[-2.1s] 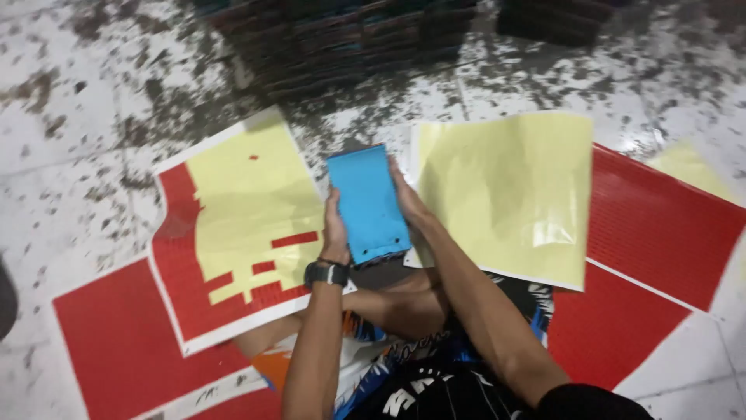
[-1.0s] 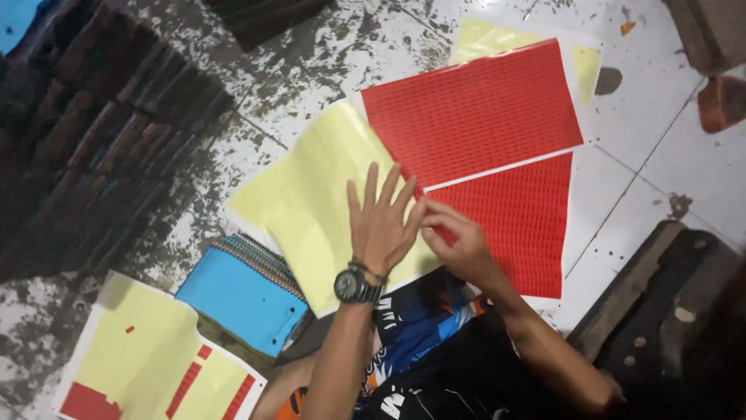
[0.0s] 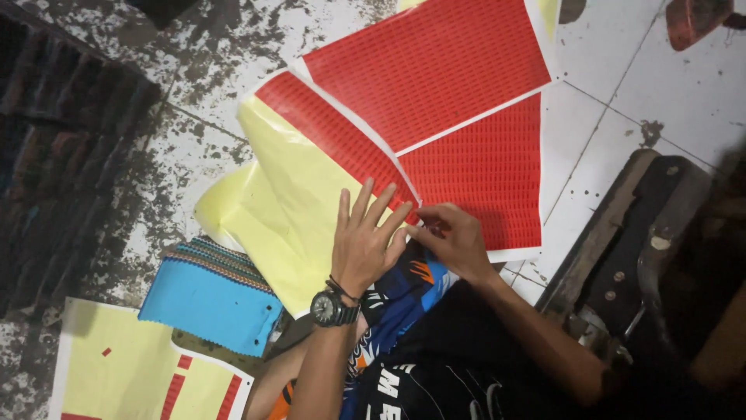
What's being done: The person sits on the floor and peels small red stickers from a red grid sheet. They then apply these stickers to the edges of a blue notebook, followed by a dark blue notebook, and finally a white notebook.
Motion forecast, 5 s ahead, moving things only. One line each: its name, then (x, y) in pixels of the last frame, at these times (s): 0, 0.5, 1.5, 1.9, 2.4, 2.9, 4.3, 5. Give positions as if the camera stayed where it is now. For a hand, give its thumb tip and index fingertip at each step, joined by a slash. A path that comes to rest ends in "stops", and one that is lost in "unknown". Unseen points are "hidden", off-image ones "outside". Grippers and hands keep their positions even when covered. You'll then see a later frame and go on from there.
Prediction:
yellow backing sheet with a band of red stickers: (309, 198) (309, 197) (313, 196) (312, 193) (313, 198) (310, 199) (302, 196) (294, 187)
left hand: (409, 227)/(412, 202) (406, 231)/(408, 207) (421, 233)/(407, 213) (406, 232)/(404, 217) (408, 239)/(391, 203) (408, 230)/(376, 201) (392, 230)/(372, 194) (402, 238)/(351, 199)
right hand: (406, 234)/(415, 212) (407, 234)/(417, 216) (419, 231)/(421, 213) (408, 234)/(414, 219) (411, 231)/(418, 224) (406, 230)/(413, 219) (404, 229)/(414, 218) (419, 213)/(417, 212)

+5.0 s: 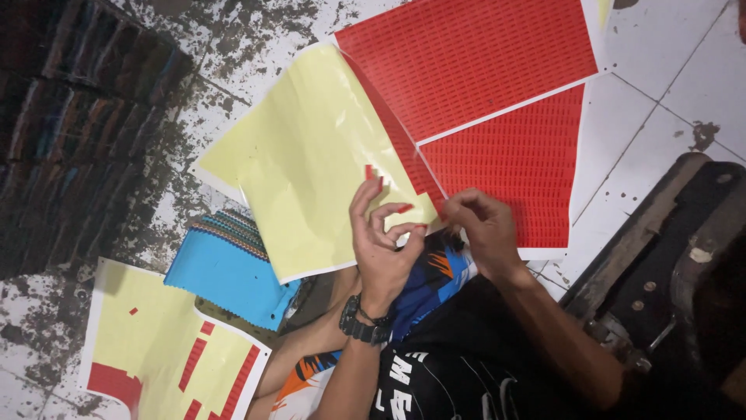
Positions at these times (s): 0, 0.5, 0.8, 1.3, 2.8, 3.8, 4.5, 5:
small red sticker: (368, 171) (333, 168) (327, 162) hidden hidden (155, 292) (175, 285) (190, 263)
small red sticker: (380, 181) (336, 180) (334, 174) hidden hidden hidden hidden hidden
small red sticker: (404, 209) (373, 186) (356, 181) hidden hidden hidden hidden hidden
small red sticker: hidden (394, 200) (371, 195) (387, 115) (395, 118) (196, 301) hidden hidden
left hand: (425, 229)/(377, 185) (338, 220)/(336, 179) (373, 205)/(332, 175) (402, 182)/(385, 120) (414, 188)/(392, 121) (164, 323)/(200, 296) (194, 298)/(183, 296) (201, 293)/(181, 289)
right hand: (444, 204)/(443, 204) (402, 257)/(405, 255) (411, 225)/(414, 214) (421, 197)/(425, 183) (422, 198)/(429, 193) (248, 258)/(232, 248) (180, 283)/(183, 281) (195, 262)/(204, 256)

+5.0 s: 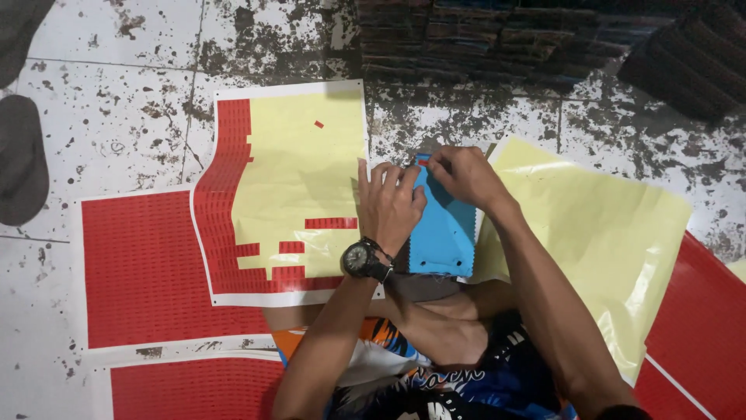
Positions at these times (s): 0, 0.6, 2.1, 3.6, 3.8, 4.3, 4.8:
small red sticker: hidden hidden hidden (415, 171) (426, 174) (427, 158) (424, 157)
left hand: (416, 188)/(417, 170) (416, 187)/(422, 163) (422, 181)/(419, 173) (398, 173)/(397, 136) (405, 175)/(411, 136) (418, 178)/(417, 173) (413, 183)/(422, 162)
right hand: (431, 167)/(434, 171) (445, 160)/(447, 162) (435, 167)/(431, 166) (435, 205)/(435, 194) (437, 180)/(432, 174) (433, 165)/(431, 163) (428, 163)/(431, 166)

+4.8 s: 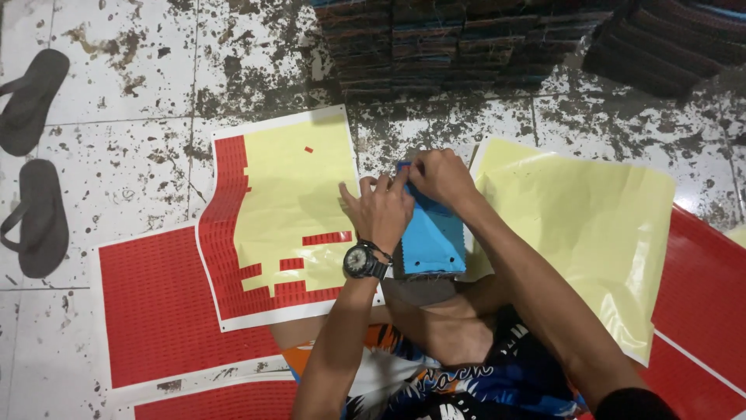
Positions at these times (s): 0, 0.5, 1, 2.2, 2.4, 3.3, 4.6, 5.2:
small red sticker: hidden hidden (405, 188) (409, 169) (410, 168) hidden hidden hidden
left hand: (399, 193)/(404, 173) (397, 195)/(403, 170) (385, 183)/(386, 150) (406, 194)/(408, 174) (406, 193)/(409, 173) (406, 152)/(417, 133) (404, 191)/(405, 177) (391, 165)/(390, 150)
right hand: (412, 174)/(416, 176) (423, 165)/(426, 168) (423, 194)/(420, 188) (416, 177)/(418, 179) (418, 175)/(425, 172) (418, 198)/(410, 192) (414, 170)/(427, 166) (432, 190)/(432, 186)

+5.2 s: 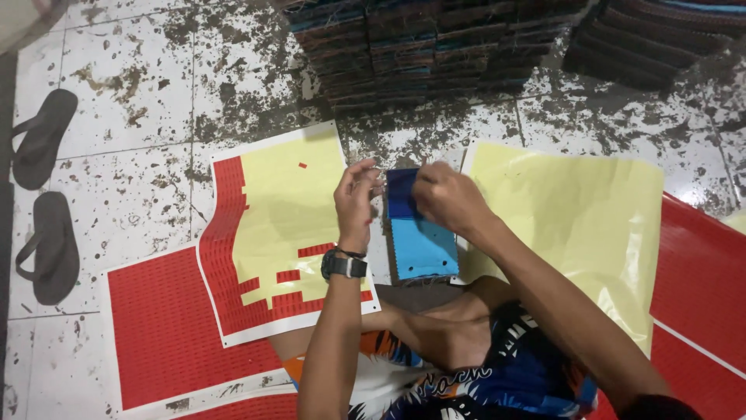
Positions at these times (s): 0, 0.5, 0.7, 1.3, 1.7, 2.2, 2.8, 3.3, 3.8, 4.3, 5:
yellow backing sheet with a band of red stickers: (565, 233) (565, 233) (565, 233) (565, 233) (565, 233) (565, 233) (565, 233) (565, 233) (565, 233) (565, 233) (574, 247)
small red sticker: (371, 220) (398, 205) (402, 197) (399, 180) hidden hidden hidden hidden hidden hidden hidden
left hand: (375, 176)/(374, 162) (387, 152)/(399, 143) (374, 167)/(374, 157) (396, 201)/(393, 195) (393, 202)/(394, 185) (382, 183)/(384, 168) (386, 189)/(397, 193) (385, 185)/(398, 189) (378, 180)/(401, 193) (390, 191)/(402, 196) (626, 323)/(652, 322)
right hand: (420, 197)/(419, 193) (402, 206)/(400, 204) (412, 200)/(409, 201) (406, 183)/(412, 182) (414, 176)/(414, 162) (419, 197)/(419, 192) (424, 212)/(402, 187) (426, 205)/(407, 184) (434, 219)/(421, 207) (427, 290)/(428, 287) (623, 357)/(639, 350)

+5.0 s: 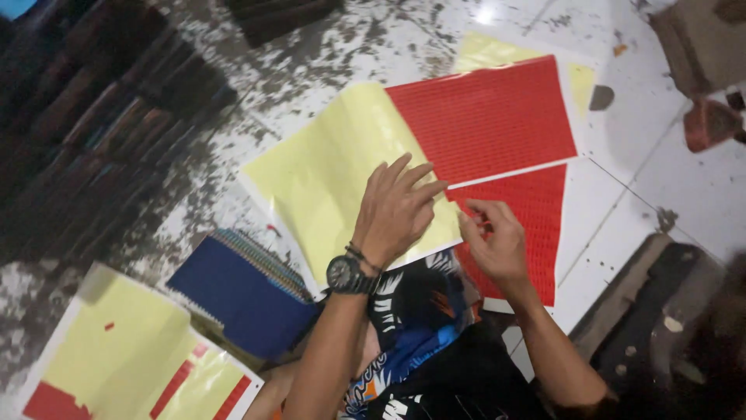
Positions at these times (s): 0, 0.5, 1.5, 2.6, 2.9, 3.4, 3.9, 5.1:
yellow backing sheet with a band of red stickers: (347, 184) (366, 179) (359, 175) (349, 175) (344, 174) (342, 171) (342, 171) (355, 180)
small red sticker: hidden hidden hidden (394, 170) (406, 175) (388, 160) (365, 157) hidden
small red sticker: hidden hidden hidden hidden hidden (395, 164) (377, 161) hidden
small red sticker: hidden hidden hidden hidden hidden (426, 192) (402, 185) hidden
left hand: (432, 203)/(447, 186) (417, 208)/(418, 173) (426, 196)/(423, 190) (418, 191)/(392, 173) (418, 218)/(402, 175) (427, 203)/(383, 165) (402, 194)/(364, 162) (403, 219)/(376, 161)
right hand: (461, 219)/(467, 204) (428, 204)/(433, 191) (435, 202)/(432, 191) (434, 199)/(438, 180) (418, 200)/(426, 187) (424, 210)/(428, 194) (433, 193)/(434, 190) (410, 196)/(417, 182)

